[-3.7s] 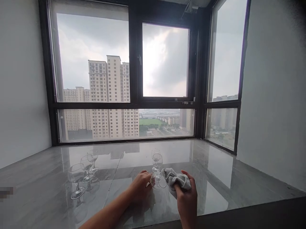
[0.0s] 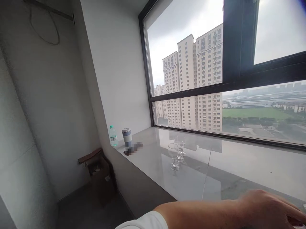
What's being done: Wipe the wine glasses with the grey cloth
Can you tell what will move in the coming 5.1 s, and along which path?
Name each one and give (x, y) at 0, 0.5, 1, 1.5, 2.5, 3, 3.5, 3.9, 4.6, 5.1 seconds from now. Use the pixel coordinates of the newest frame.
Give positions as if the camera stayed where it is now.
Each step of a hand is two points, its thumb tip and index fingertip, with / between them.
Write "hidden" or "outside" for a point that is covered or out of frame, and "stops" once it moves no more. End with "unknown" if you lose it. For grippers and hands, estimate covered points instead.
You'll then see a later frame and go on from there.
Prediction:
clear wine glass: (174, 155) (174, 155) (174, 155) (174, 155) (174, 155) (174, 155) (192, 157) (282, 200) (271, 206) (276, 207)

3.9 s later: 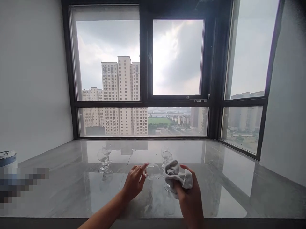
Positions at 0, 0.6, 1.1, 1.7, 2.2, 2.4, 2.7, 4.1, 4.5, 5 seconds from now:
grey cloth: (178, 176) (155, 176) (156, 177) (154, 177) (149, 180) (149, 180) (150, 180) hidden (147, 184) (142, 189)
clear wine glass: (153, 172) (149, 178) (150, 177) (150, 177) (146, 179) (146, 179) (147, 179) (155, 157) stops
left hand: (145, 175)/(151, 165) (145, 179)/(152, 173) (142, 180)/(151, 172) (143, 178)/(150, 171) (148, 183)/(152, 176) (147, 182)/(150, 177) (147, 180)/(150, 178) (157, 163)/(156, 163) (118, 165)/(117, 161) (113, 164)/(111, 164)
right hand: (175, 176)/(180, 168) (153, 179)/(156, 167) (159, 176)/(167, 167) (148, 175)/(162, 167) (145, 178)/(156, 167) (147, 178)/(155, 167) (148, 179)/(157, 166) unknown

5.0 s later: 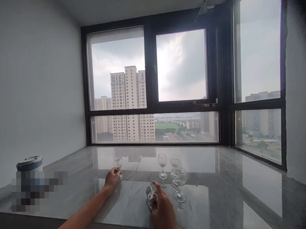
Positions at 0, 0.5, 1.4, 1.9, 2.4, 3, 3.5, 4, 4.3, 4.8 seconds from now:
grey cloth: (151, 197) (150, 201) (171, 188) (168, 192) (170, 191) (161, 191) (169, 186) (172, 187) (171, 185) (166, 191)
clear wine glass: (118, 166) (142, 163) (160, 182) (160, 184) (158, 187) (145, 171) (155, 176) (162, 171) (163, 171) (162, 169)
left hand: (123, 170)/(121, 171) (143, 168)/(144, 167) (154, 180)/(159, 176) (154, 180)/(160, 177) (153, 188)/(153, 191) (152, 176)/(153, 178) (158, 185)/(156, 188) (157, 192)/(160, 190) (157, 194)/(161, 191) (120, 165)/(114, 165)
right hand: (156, 201)/(153, 182) (157, 198)/(161, 183) (174, 194)/(173, 174) (163, 191)/(168, 176) (171, 191)/(172, 176) (161, 192)/(163, 177) (167, 186)/(172, 174) (168, 185)/(174, 174) (169, 184)/(173, 173) (165, 187)/(169, 178)

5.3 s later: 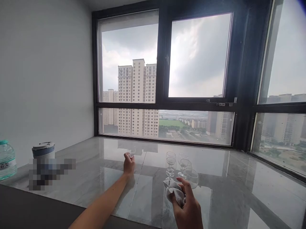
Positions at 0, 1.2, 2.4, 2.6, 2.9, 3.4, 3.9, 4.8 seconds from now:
grey cloth: (174, 192) (175, 192) (189, 186) (212, 191) (227, 203) (219, 204) stops
clear wine glass: (131, 151) (162, 177) (167, 178) (163, 175) (164, 179) (155, 166) (133, 154) (134, 151)
left hand: (132, 157)/(131, 154) (163, 188)/(160, 177) (166, 188)/(161, 185) (165, 182)/(161, 182) (167, 188)/(164, 187) (151, 174)/(153, 174) (133, 159)/(133, 161) (172, 182)/(170, 179)
right hand: (174, 189)/(176, 180) (172, 187)/(177, 177) (189, 183)/(201, 180) (213, 187)/(231, 189) (228, 199)/(251, 207) (217, 197)/(235, 202) (216, 196)/(232, 201) (218, 198)/(230, 201)

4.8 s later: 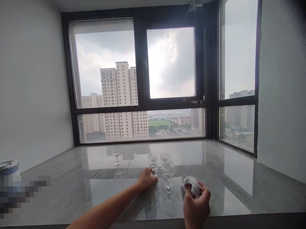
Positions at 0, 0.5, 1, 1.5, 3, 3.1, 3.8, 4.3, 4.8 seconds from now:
clear wine glass: (168, 175) (168, 175) (168, 175) (168, 175) (168, 175) (168, 175) (137, 164) (124, 157) (126, 156)
clear wine glass: (153, 165) (114, 164) (108, 163) (99, 171) stops
left hand: (156, 178)/(154, 175) (117, 172)/(114, 175) (112, 175)/(106, 174) (156, 178)/(158, 167) outside/(147, 207) (158, 227)/(165, 201) (140, 184)/(143, 176) (128, 170)/(128, 167) (129, 168)/(131, 166)

